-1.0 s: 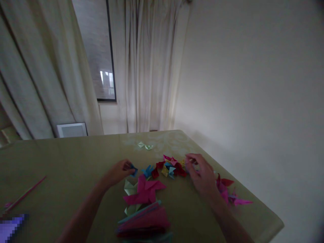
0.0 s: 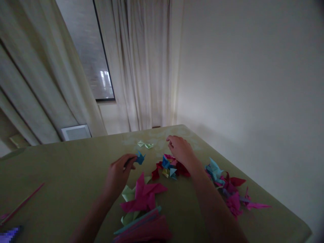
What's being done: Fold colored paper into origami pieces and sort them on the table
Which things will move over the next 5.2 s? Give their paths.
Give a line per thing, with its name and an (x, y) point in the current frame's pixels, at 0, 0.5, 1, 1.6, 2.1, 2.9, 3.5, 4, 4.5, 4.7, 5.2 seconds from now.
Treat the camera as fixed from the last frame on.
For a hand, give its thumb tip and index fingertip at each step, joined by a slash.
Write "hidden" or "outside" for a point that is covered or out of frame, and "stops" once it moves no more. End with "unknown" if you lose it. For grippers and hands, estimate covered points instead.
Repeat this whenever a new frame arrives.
blue paper crane: (139, 158) (149, 162) (205, 172) (199, 185) (194, 197) stops
small pale green origami boat: (141, 144) (141, 144) (141, 144) (140, 143) (148, 147) hidden hidden hidden hidden hidden hidden
small red origami boat: (182, 171) (182, 171) (182, 171) (182, 171) (182, 171) (182, 171) (186, 171) (172, 156) (170, 155) (171, 154) (174, 162)
small pink origami boat: (171, 159) (171, 159) (171, 159) hidden hidden (175, 161) (170, 157) (159, 153) stops
left hand: (136, 159)/(138, 158) (143, 168)/(148, 164) (126, 163)/(126, 167) (122, 163)/(116, 173) (122, 163)/(116, 174) (173, 174)/(173, 160) (171, 166)/(170, 154) (170, 163)/(171, 160) (180, 172)/(186, 161) (182, 166)/(188, 161) (171, 160)/(171, 151)
right hand: (168, 144)/(165, 142) (157, 165)/(154, 166) (207, 159)/(204, 160) (140, 146)/(142, 141) (150, 151)/(149, 147) (193, 151)/(192, 146) (193, 151)/(187, 151) (183, 162)/(180, 159) (191, 161)/(187, 156) (193, 165)/(189, 164) (189, 165)/(187, 164)

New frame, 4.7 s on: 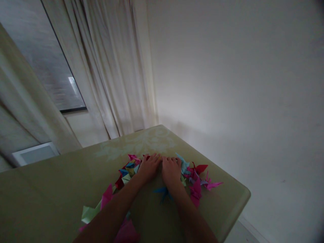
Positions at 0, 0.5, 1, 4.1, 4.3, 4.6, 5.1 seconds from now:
small red origami boat: (147, 157) (149, 164) stops
left hand: (157, 166)/(163, 159) (145, 162)/(146, 153) (119, 184)/(120, 176) outside/(103, 233) outside/(102, 234) outside outside
right hand: (165, 162)/(162, 162) (161, 164)/(160, 163) (131, 188)/(124, 184) unknown

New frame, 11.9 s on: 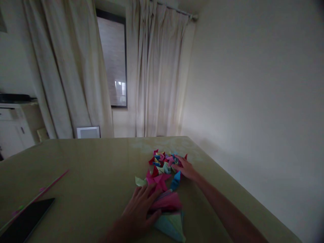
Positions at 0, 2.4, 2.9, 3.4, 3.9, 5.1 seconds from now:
pink paper pinwheel: (158, 180) (156, 160) (151, 153) (143, 152) (146, 153) (146, 153)
light green paper pinwheel: (141, 182) (149, 211) (140, 201) stops
pink paper airplane: (168, 201) hidden (158, 166) (153, 167) (157, 164) (167, 146)
light green paper airplane: (172, 221) (163, 186) (173, 159) (166, 162) hidden hidden
light blue paper airplane: (167, 229) (167, 188) (165, 173) stops
left hand: (158, 213)/(163, 190) (158, 196)/(163, 173) (156, 179)/(156, 164) (147, 175)/(148, 164) (146, 168)/(148, 166) (147, 148)/(147, 152)

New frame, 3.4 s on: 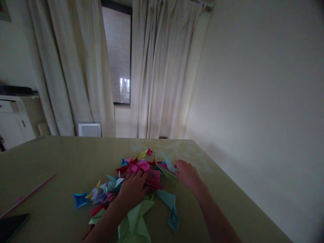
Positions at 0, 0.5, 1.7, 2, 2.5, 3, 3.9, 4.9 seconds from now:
light green paper pinwheel: (135, 221) (135, 221) (135, 221) (135, 221) (135, 221) (135, 221) (135, 221) (188, 233)
pink paper airplane: (153, 179) (157, 176) (172, 157) (174, 172) (174, 172) hidden hidden hidden
purple paper airplane: hidden hidden (153, 161) (150, 157) (165, 155) (156, 176) (148, 174) hidden
left hand: (145, 187)/(148, 173) (145, 179)/(147, 176) (146, 158)/(146, 162) (139, 157)/(137, 159) (146, 159)/(141, 168) (154, 167)/(153, 173) (109, 186)/(109, 178) unknown
right hand: (176, 169)/(174, 168) (162, 177)/(160, 182) (177, 152)/(178, 159) (174, 157)/(172, 155) (177, 148)/(178, 154) (168, 155)/(168, 154) unknown

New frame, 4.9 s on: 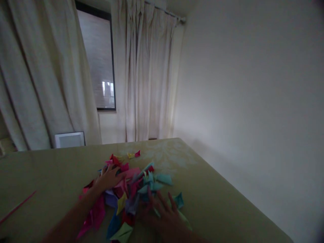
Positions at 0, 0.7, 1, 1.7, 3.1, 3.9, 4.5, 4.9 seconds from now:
pink paper pinwheel: hidden (87, 236) (132, 231) (144, 191) (156, 171) (139, 172) stops
light green paper pinwheel: (177, 215) (169, 199) (163, 187) (171, 194) (171, 194) (161, 181) (156, 178) (157, 179)
right hand: (148, 236)/(140, 214) (168, 180)/(167, 169) (158, 185)/(157, 172) (136, 162)/(137, 159) (149, 180)/(148, 164) (159, 173)/(159, 165) (163, 193)/(161, 178) (169, 180)/(165, 177)

